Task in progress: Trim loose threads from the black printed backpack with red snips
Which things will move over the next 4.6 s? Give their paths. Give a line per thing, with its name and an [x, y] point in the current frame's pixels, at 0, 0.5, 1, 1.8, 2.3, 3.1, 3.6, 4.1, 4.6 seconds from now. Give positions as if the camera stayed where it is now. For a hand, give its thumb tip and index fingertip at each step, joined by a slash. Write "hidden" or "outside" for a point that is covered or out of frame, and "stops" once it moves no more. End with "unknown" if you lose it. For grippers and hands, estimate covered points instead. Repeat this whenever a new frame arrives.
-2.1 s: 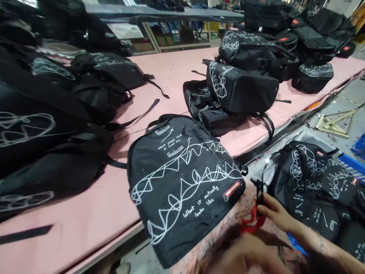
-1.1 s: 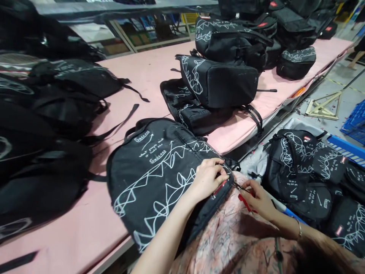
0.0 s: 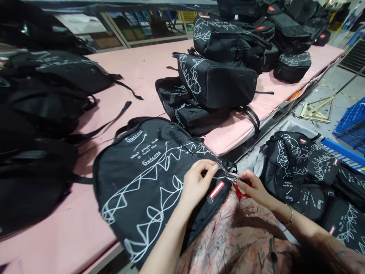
black printed backpack: [157, 184] [155, 190] [158, 191] [157, 192] [157, 191] [154, 194] [154, 194] [153, 197] [149, 200]
red thread snips: [237, 183] [236, 171] [234, 172] [230, 172] [221, 179] [229, 196] [231, 210] [221, 208] [238, 177]
left hand: [214, 167]/[214, 173] [206, 199]/[203, 202] [203, 198]/[205, 204] [202, 198]/[205, 204] [199, 200]/[204, 203] [194, 201]/[201, 203] [194, 202]/[200, 201] [196, 204]/[201, 206] [226, 238]/[238, 229]
right hand: [238, 183]/[237, 181] [241, 175]/[235, 172] [238, 176]/[232, 172] [232, 176]/[229, 174] [225, 184]/[222, 181] [231, 200]/[225, 197] [227, 216]/[227, 208] [220, 211]/[217, 208] [235, 176]/[237, 174]

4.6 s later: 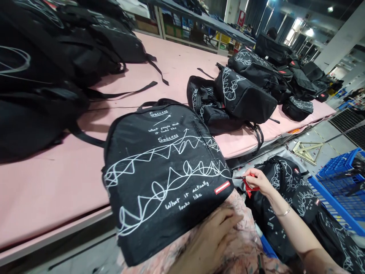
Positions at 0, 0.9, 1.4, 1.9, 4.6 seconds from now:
black printed backpack: [164, 175] [166, 174] [166, 175] [166, 174] [160, 186]
red thread snips: [246, 181] [243, 174] [239, 174] [233, 177] [233, 194]
left hand: [229, 232]/[243, 226] [230, 218]/[229, 232] stops
right hand: [245, 178]/[244, 178] [240, 175]/[240, 175] [235, 179]/[235, 177] [228, 184]/[228, 181] [226, 194]/[228, 182]

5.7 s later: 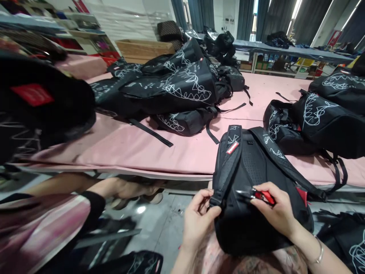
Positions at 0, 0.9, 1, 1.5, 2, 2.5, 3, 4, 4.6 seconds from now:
black printed backpack: [257, 190] [262, 189] [263, 189] [262, 188] [261, 189] [259, 188] [259, 190] [265, 191] [266, 190]
red thread snips: [258, 196] [253, 203] [254, 203] [255, 202] [255, 199] [247, 197] [249, 188] [229, 178] [230, 179]
left hand: [220, 204]/[213, 197] [234, 209]/[225, 203] [235, 209]/[226, 203] [234, 209]/[226, 201] [234, 210]/[225, 203] [232, 211]/[225, 204] [217, 204]/[211, 196] [208, 193]/[210, 187] [216, 194]/[214, 187]
right hand: [255, 202]/[255, 195] [252, 210]/[250, 206] [253, 209]/[251, 206] [254, 208]/[252, 206] [251, 206]/[250, 201] [245, 203]/[245, 198] [241, 185]/[241, 187] [230, 182]/[226, 178] [232, 184]/[226, 181]

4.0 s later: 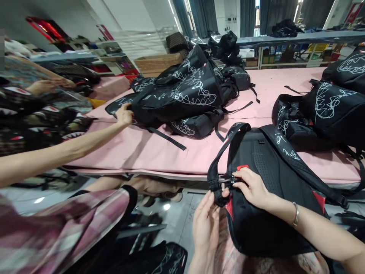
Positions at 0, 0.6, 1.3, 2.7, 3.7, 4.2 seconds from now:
red thread snips: [235, 178] [236, 179] [237, 180] [242, 178] [243, 182] [241, 183]
left hand: [215, 193]/[217, 187] [222, 194]/[221, 187] [224, 194]/[223, 188] [180, 194]/[182, 202] [230, 199]/[234, 192] [230, 192]/[230, 199]
right hand: [236, 182]/[233, 178] [238, 184]/[232, 181] [238, 185]/[233, 180] [228, 180]/[239, 183] [228, 180]/[238, 184] [229, 180]/[236, 188]

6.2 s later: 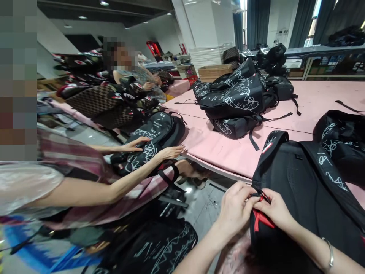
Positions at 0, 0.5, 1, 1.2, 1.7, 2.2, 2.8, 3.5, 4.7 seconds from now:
black printed backpack: [305, 209] [311, 210] [312, 210] [312, 210] [313, 208] stops
red thread snips: [262, 207] [267, 200] [272, 200] [272, 199] [272, 201] [272, 201] [272, 198] [279, 192] [270, 190]
left hand: [255, 197]/[257, 197] [257, 192]/[251, 198] [261, 192]/[256, 196] [261, 194]/[257, 192] [262, 197]/[258, 195] [264, 193]/[261, 197] [265, 195]/[261, 196] [269, 196]/[265, 199] [257, 191]/[255, 190]
right hand: [252, 204]/[259, 204] [254, 204]/[263, 202] [262, 194]/[264, 199] [262, 194]/[264, 197] [262, 199]/[266, 200] [262, 199]/[271, 203] [263, 197]/[267, 199] [267, 191]/[270, 198] [270, 192]/[270, 192]

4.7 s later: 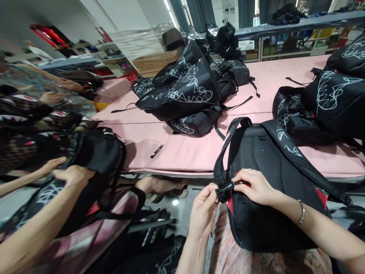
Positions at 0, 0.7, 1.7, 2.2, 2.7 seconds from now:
black printed backpack: [274, 186] [274, 186] [251, 176] [243, 172] [245, 176]
red thread snips: [233, 184] [233, 185] [272, 174] [322, 209] [299, 209]
right hand: [234, 186]/[234, 186] [232, 187]/[233, 188] [268, 174]/[267, 173] [318, 204]/[312, 202] [288, 215]/[280, 203]

